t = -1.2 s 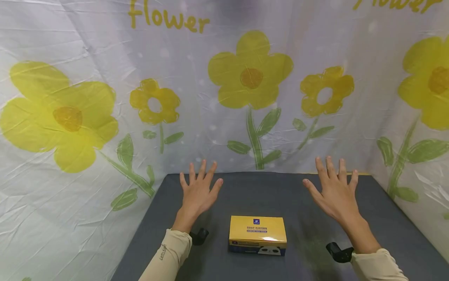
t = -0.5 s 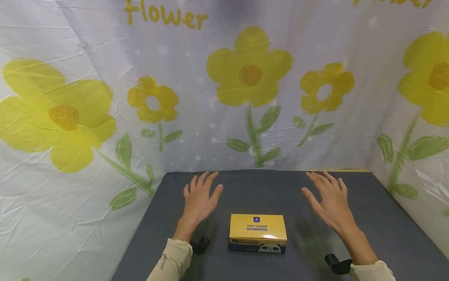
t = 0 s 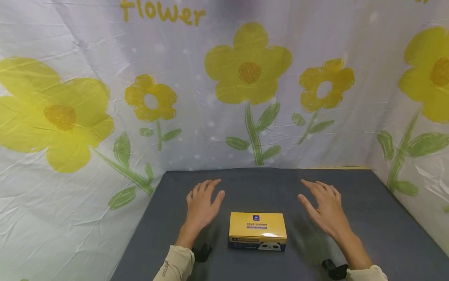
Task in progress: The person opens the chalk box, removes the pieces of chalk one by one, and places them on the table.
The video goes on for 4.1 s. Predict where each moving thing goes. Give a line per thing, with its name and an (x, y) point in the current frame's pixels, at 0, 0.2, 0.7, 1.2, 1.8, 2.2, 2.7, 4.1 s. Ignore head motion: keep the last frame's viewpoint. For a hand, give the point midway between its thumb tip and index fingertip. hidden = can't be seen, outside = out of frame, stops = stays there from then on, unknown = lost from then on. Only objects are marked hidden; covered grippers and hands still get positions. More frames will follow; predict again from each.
left hand: (218, 186) (221, 190) (224, 197) (228, 205) (235, 217) (236, 223) stops
right hand: (295, 188) (292, 192) (287, 199) (278, 208) (268, 219) (264, 222) (261, 229) (251, 226)

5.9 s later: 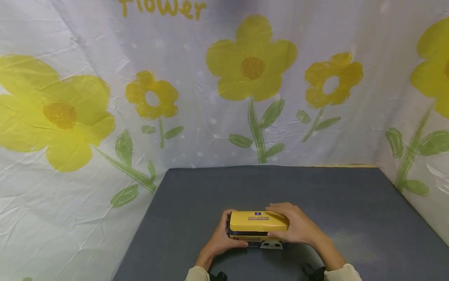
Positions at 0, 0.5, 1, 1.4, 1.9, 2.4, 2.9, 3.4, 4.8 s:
right hand: (261, 220) (275, 223) (280, 230) (279, 227) (276, 214) (275, 202) (273, 200) (274, 201) (271, 220)

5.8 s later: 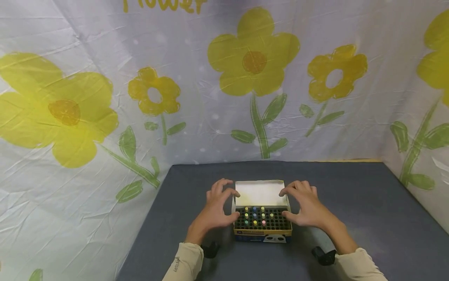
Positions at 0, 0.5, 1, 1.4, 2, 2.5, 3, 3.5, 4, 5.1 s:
left hand: (235, 204) (222, 209) (224, 217) (228, 220) (228, 220) (229, 220) (226, 217) (232, 213) (236, 213) (236, 213)
right hand: (276, 203) (292, 209) (293, 217) (286, 219) (285, 219) (284, 219) (289, 218) (293, 217) (291, 213) (265, 214)

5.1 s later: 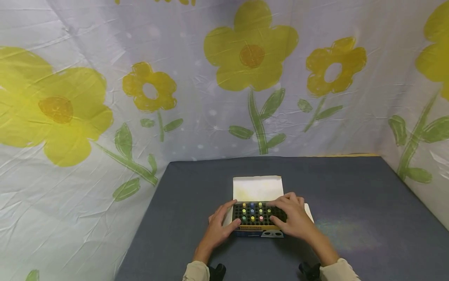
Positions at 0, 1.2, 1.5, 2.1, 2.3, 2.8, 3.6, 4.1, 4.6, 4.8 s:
light green chalk stick: (269, 212) (269, 211) (269, 211) (269, 209) (270, 206) (277, 205) (309, 209) (325, 221) (327, 230) (325, 231)
right hand: (264, 210) (263, 210) (263, 210) (264, 205) (266, 201) (274, 196) (304, 197) (320, 207) (319, 215) (316, 217)

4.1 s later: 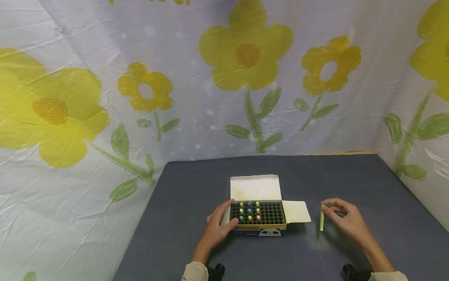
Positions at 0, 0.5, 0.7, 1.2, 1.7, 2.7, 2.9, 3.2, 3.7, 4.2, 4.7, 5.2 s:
light green chalk stick: (322, 219) (324, 228) (322, 229) (319, 233) stops
right hand: (317, 205) (316, 213) (313, 215) (309, 219) (307, 220) (307, 213) (307, 207) (303, 202) (284, 204) (272, 207) (259, 213) (255, 217)

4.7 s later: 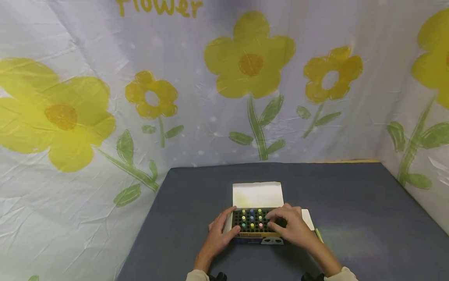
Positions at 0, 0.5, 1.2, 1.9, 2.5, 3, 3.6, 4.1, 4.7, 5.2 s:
pink chalk stick: (261, 226) (261, 226) (260, 225) (260, 225) (260, 224) (260, 224) (259, 223) (261, 219) (272, 217) (287, 217)
right hand: (262, 221) (258, 224) (255, 227) (254, 226) (254, 224) (254, 224) (253, 221) (254, 210) (266, 207) (282, 205)

